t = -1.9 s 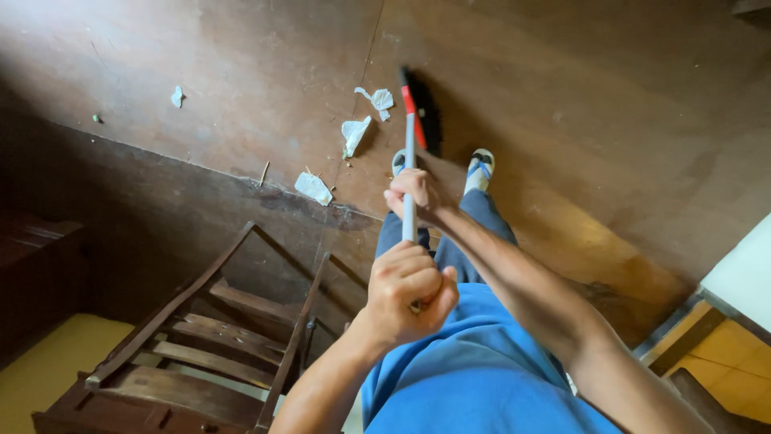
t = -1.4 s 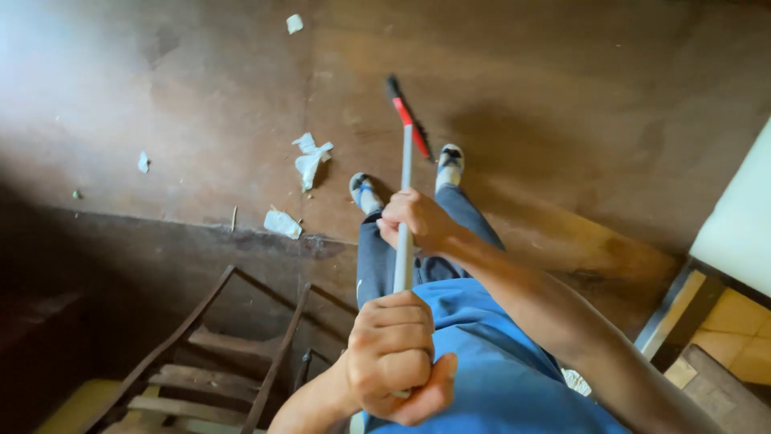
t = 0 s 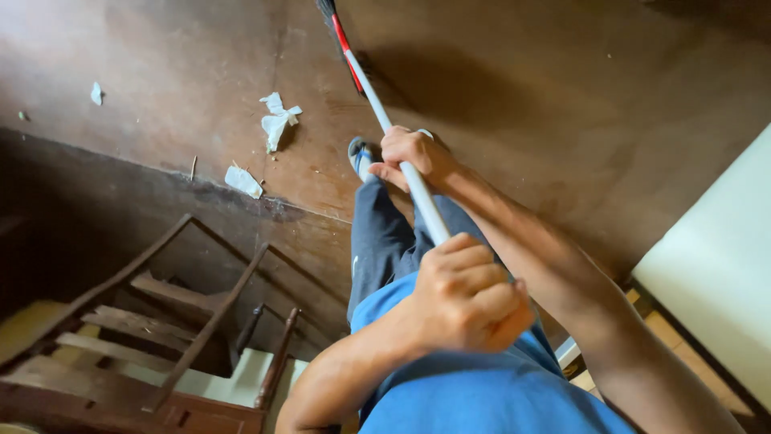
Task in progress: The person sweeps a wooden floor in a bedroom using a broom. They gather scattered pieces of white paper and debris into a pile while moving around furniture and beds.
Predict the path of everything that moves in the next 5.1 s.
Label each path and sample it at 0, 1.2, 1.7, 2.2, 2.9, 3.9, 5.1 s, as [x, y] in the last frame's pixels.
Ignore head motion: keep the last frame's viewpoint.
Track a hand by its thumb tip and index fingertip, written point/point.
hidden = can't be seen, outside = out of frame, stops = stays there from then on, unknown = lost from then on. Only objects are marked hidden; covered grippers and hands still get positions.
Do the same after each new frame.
broom with grey handle and red head: [387, 125] [108, 81] [43, 10] outside outside outside outside
left hand: [524, 283]/[496, 310] [55, 167]/[59, 217] outside outside/[20, 43] outside outside outside
right hand: [371, 167]/[404, 172] [197, 130]/[220, 129] [175, 77]/[196, 72] [219, 3]/outside [94, 33]/[103, 10] [84, 52]/[93, 36] outside

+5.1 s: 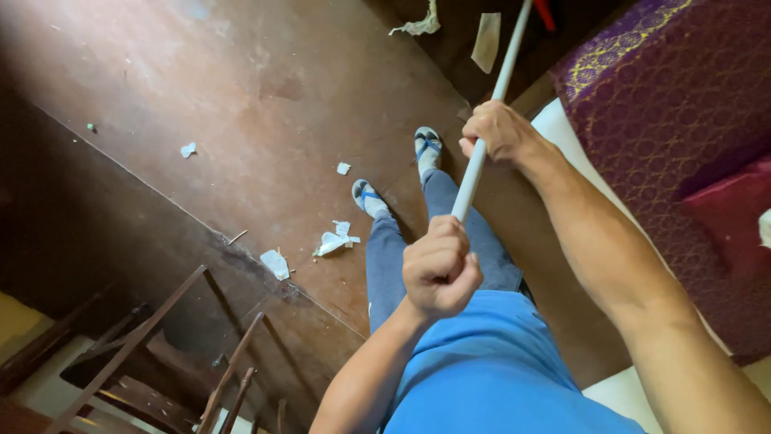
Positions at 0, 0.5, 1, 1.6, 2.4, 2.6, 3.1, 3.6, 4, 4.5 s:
broom with grey handle and red head: [498, 98] [527, 79] [472, 122] [443, 120] [331, 216] [335, 232] [379, 219] [395, 315] [516, 318] [497, 296]
long twisted white tissue: [419, 24] [419, 24] [417, 15] [356, 35] [236, 193] [330, 103] stops
flat folded white paper napkin: [485, 42] [485, 42] [441, 65] [404, 92] [341, 175] [336, 183] [336, 183] [356, 285] [360, 148] [360, 148]
left hand: [476, 250]/[448, 286] [532, 182]/[511, 214] [545, 234]/[521, 276] [482, 258]/[473, 283] [360, 351]/[361, 377] [332, 403]/[337, 421] [364, 331]/[359, 363] outside outside [499, 395]/[478, 414]
right hand: [461, 149]/[480, 148] [489, 135]/[505, 134] [442, 173]/[463, 173] [435, 171]/[455, 167] [354, 237]/[369, 232] [353, 250]/[371, 245] [388, 237]/[398, 235] [373, 309]/[399, 309] [472, 302]/[482, 307] [462, 281]/[476, 289]

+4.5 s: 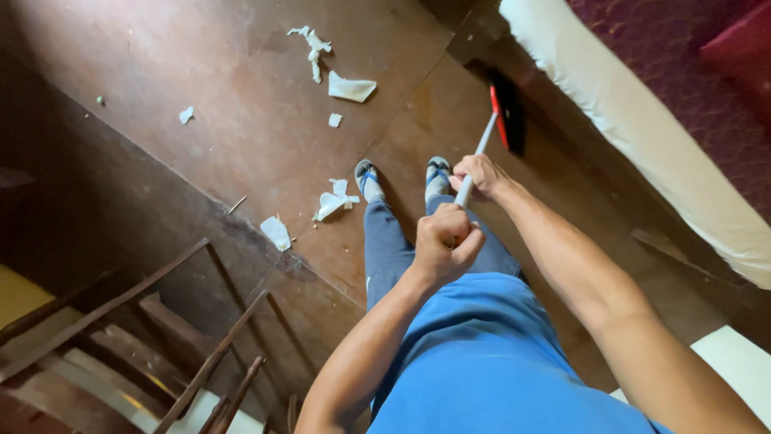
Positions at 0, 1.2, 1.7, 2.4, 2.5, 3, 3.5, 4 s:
broom with grey handle and red head: [479, 152] [358, 133] [342, 191] [485, 345] [486, 345] [438, 319] [349, 281] [283, 288]
left hand: [478, 225]/[453, 249] [299, 210]/[273, 238] [303, 335]/[264, 349] [433, 383]/[406, 393] [437, 388]/[413, 396] [394, 392]/[372, 403] [315, 378]/[291, 399] [236, 428]/outside
right hand: [451, 178]/[468, 184] [357, 169]/[368, 175] [318, 221]/[337, 232] [446, 322]/[448, 328] [450, 326]/[451, 329] [406, 307]/[414, 316] [338, 275]/[350, 282] [287, 277]/[301, 289]

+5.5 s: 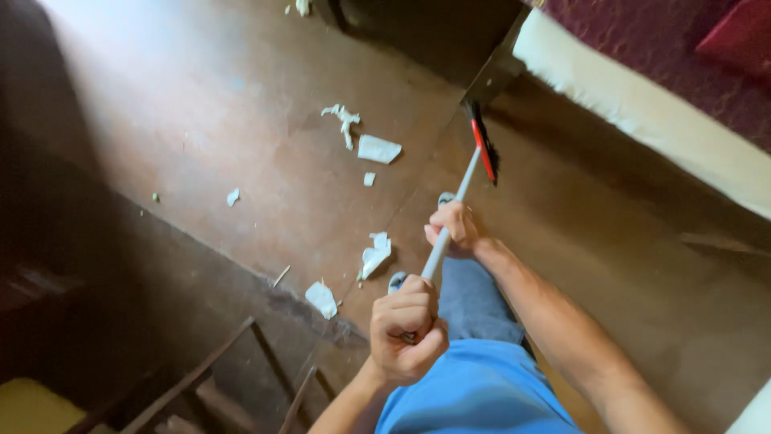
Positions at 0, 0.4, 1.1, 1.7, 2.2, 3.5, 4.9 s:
broom with grey handle and red head: [460, 198] [516, 143] outside outside outside outside outside
left hand: [444, 316]/[409, 339] [538, 192]/[509, 198] outside outside outside outside outside
right hand: [427, 230]/[447, 237] [473, 191]/[490, 196] [413, 45]/[431, 49] outside outside outside outside

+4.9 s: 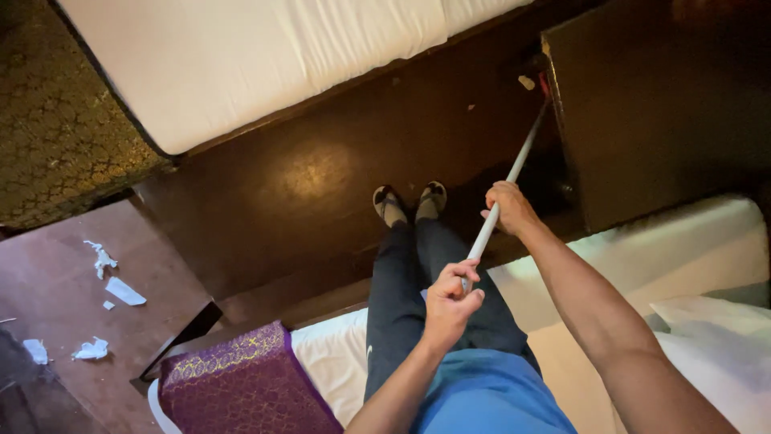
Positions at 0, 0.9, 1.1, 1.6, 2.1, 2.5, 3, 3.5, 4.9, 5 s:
broom with grey handle and red head: [512, 178] [335, 247] [347, 227] [308, 227] [233, 271] [305, 228] [193, 281] [123, 316] [392, 239] [385, 236]
small elongated off-white paper scrap: [526, 82] [273, 191] [299, 180] stops
left hand: [482, 292]/[457, 306] outside [304, 423]/outside [289, 351]/[267, 396] outside [261, 352]/[237, 390] [205, 400]/outside outside [358, 179]/[356, 180] [349, 179]/[343, 179]
right hand: [478, 212]/[491, 206] [337, 260]/[364, 267] [349, 242]/[373, 251] [333, 245]/[349, 247] [283, 296]/[303, 292] [342, 247]/[357, 247] [257, 288]/[275, 278] [219, 290]/[242, 267] [334, 294]/[350, 284] [341, 294]/[358, 280]

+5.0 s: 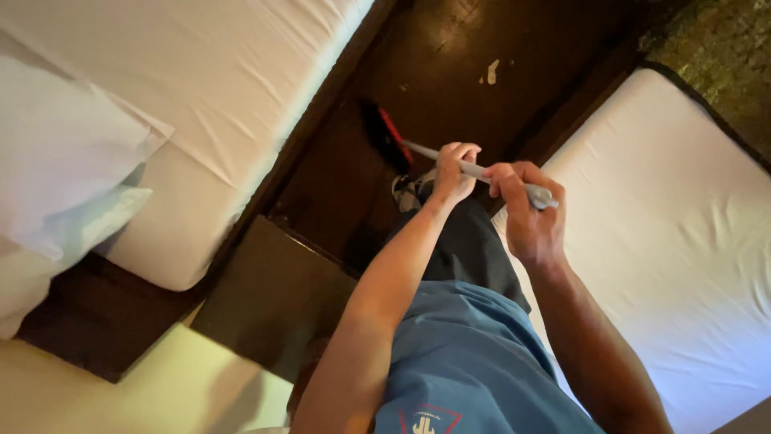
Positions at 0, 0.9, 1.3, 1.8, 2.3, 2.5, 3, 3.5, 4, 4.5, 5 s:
broom with grey handle and red head: [437, 157] [359, 173] [418, 115] outside outside outside outside [553, 15] outside [508, 53] outside
small elongated off-white paper scrap: [493, 72] [493, 72] [493, 72] [493, 72] [493, 72] [493, 72] [493, 72] [493, 72] outside outside outside
left hand: [473, 152]/[479, 150] [403, 161]/[391, 161] [446, 115]/[437, 118] [565, 40]/[566, 41] [517, 30]/[519, 24] outside [595, 27]/[566, 56] [568, 44]/[557, 55] [596, 0]/[574, 27] [518, 70]/[514, 91] [569, 23]/[554, 30]
right hand: [496, 168]/[486, 188] [449, 135]/[439, 164] [507, 88]/[485, 115] outside/[708, 5] outside outside outside outside/[684, 30] outside/[702, 21] outside/[665, 12] outside

